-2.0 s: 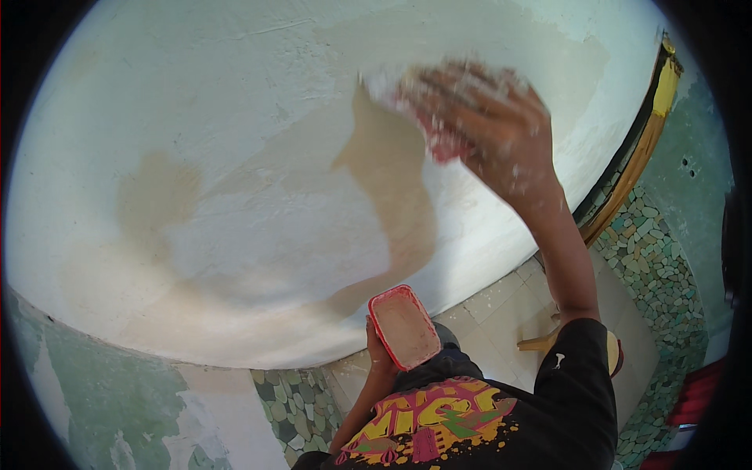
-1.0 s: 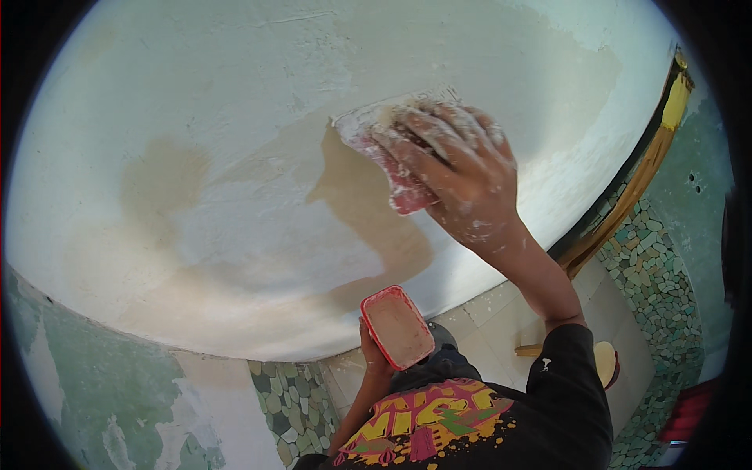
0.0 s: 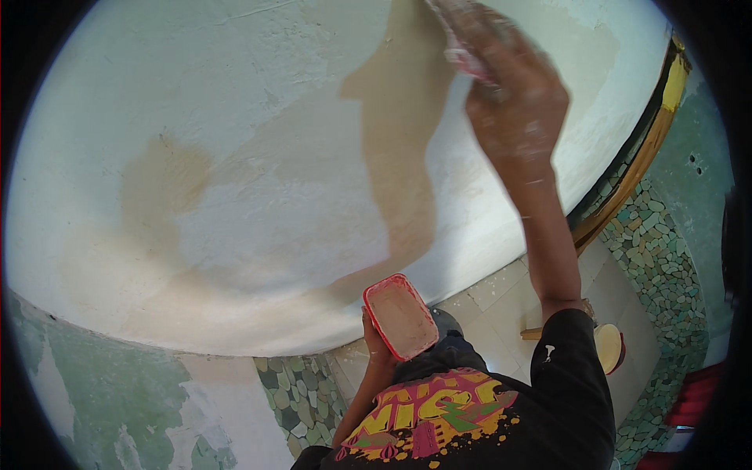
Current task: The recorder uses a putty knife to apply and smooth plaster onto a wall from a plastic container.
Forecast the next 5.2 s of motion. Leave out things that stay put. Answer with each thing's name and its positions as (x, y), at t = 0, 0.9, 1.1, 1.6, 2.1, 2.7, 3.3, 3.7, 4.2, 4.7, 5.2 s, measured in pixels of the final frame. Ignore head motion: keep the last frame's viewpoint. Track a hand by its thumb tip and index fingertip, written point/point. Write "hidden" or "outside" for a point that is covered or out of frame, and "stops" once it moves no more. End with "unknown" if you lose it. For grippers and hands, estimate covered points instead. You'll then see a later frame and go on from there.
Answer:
red plastic putty knife: (463, 40) (431, 31) (318, 134) (305, 94) (289, 72) (300, 166) (322, 144) (299, 98) (332, 51) (398, 37) (365, 84)
right hand: (466, 74)/(438, 21) (429, 71)/(385, 19) (336, 146)/(304, 118) (326, 123)/(292, 90) (335, 108)/(295, 70) (327, 176)/(288, 152) (339, 169)/(316, 143) (332, 137)/(303, 106) (378, 95)/(331, 38) (415, 77)/(379, 22) (380, 140)/(331, 71)

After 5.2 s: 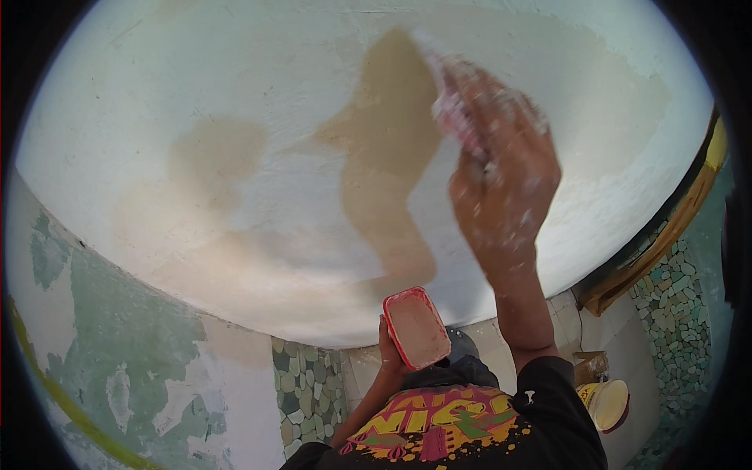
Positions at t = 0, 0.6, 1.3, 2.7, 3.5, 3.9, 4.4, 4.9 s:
red plastic putty knife: (456, 100) (437, 72) (335, 140) (379, 210) (374, 126) (422, 82) (347, 122) (339, 98)
right hand: (458, 151)/(432, 82) (457, 114)/(430, 60) (338, 175)/(320, 143) (400, 221)/(380, 188) (402, 156)/(373, 119) (428, 123)/(391, 76) (372, 149)/(331, 117) (378, 116)/(333, 79)

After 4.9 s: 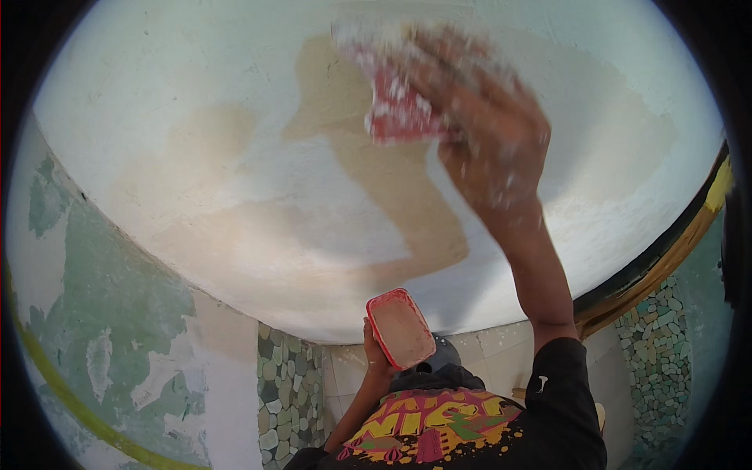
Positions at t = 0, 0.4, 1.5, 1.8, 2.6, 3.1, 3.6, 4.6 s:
red plastic putty knife: (399, 82) (405, 56) (441, 44) (420, 240) (412, 317) (419, 326) (472, 330) (502, 338)
red rectangular plaster container: (401, 329) (400, 329) (400, 328) (398, 324) (397, 321) (429, 315) (445, 330) (479, 322)
right hand: (428, 107)/(401, 64) (427, 89)/(407, 50) (480, 86)/(447, 44) (433, 250)/(411, 225) (427, 319)/(419, 302) (452, 290)/(426, 294) (461, 303)/(439, 316) (494, 303)/(475, 306)

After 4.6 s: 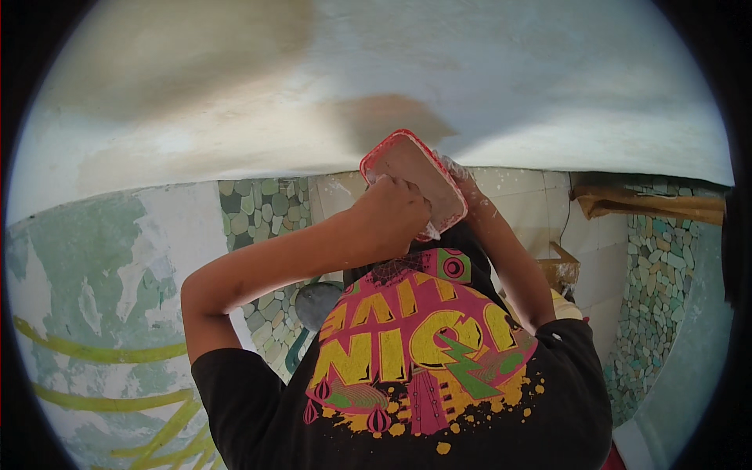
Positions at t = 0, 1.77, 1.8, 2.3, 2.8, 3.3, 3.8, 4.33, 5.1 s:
red plastic putty knife: (423, 221) (459, 222) (458, 224) (447, 231) (438, 201) (275, 158) (67, 200) hidden hidden
red rectangular plaster container: (415, 182) (439, 199) (438, 200) (433, 211) (432, 203) (439, 187) (410, 183) (391, 192) (368, 197)
left hand: (394, 229)/(409, 215) (441, 206)/(449, 207) (440, 209)/(446, 210) (425, 221)/(446, 221) (421, 201)/(439, 196) (265, 186)/(262, 147) (84, 198)/(53, 199) unknown
right hand: (440, 159)/(414, 158) (457, 183)/(442, 176) (457, 185)/(441, 178) (447, 186)/(428, 185) (444, 181)/(426, 174) (456, 171)/(431, 167) (432, 166)/(408, 166) (409, 176)/(386, 177) (385, 182)/(368, 182)

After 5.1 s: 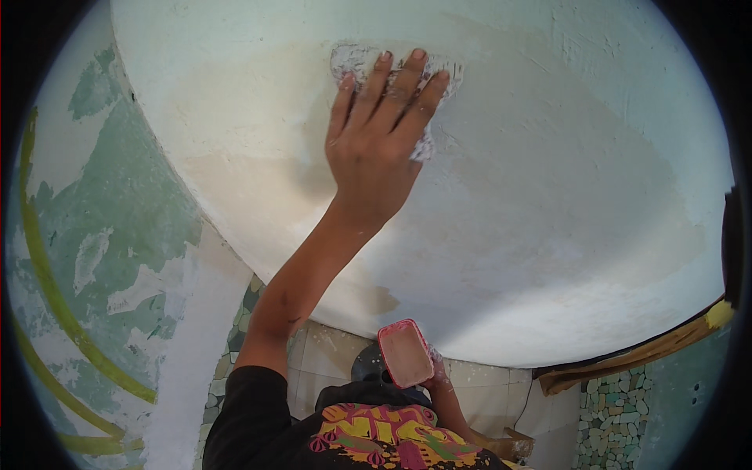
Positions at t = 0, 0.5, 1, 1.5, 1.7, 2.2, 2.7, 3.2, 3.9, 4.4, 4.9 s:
red plastic putty knife: (402, 92) (401, 77) (429, 83) (427, 102) (434, 179) (438, 151) (433, 165) (482, 108) (461, 187) (415, 178) (404, 184)
left hand: (403, 122)/(445, 85) (396, 126)/(447, 74) (452, 112)/(471, 85) (433, 137)/(474, 105) (421, 184)/(463, 150) (453, 158)/(474, 139) (446, 183)/(462, 161) (502, 141)/(510, 128) (494, 224)/(513, 203) (416, 200)/(448, 168) (404, 209)/(436, 174)

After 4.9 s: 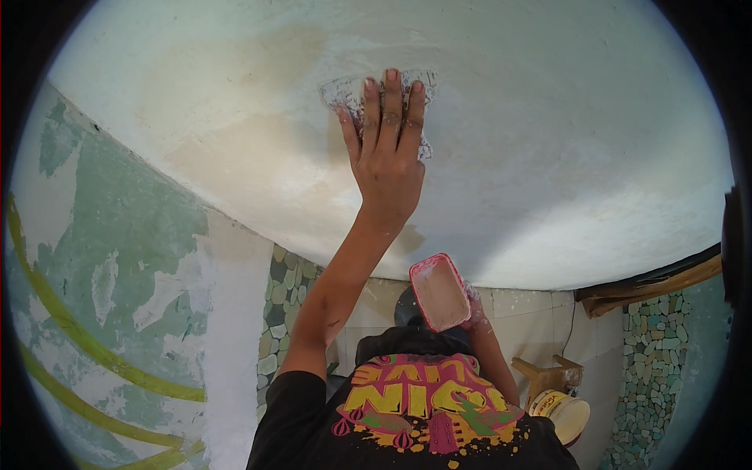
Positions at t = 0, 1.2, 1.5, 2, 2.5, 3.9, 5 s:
red plastic putty knife: (385, 106) (404, 121) (370, 70) (367, 64) (358, 71) (369, 46) (389, 114)
left hand: (394, 134)/(417, 86) (406, 150)/(433, 117) (374, 111)/(418, 52) (384, 88)/(409, 51) (362, 109)/(409, 50) (384, 90)/(419, 40) (399, 148)/(436, 100)

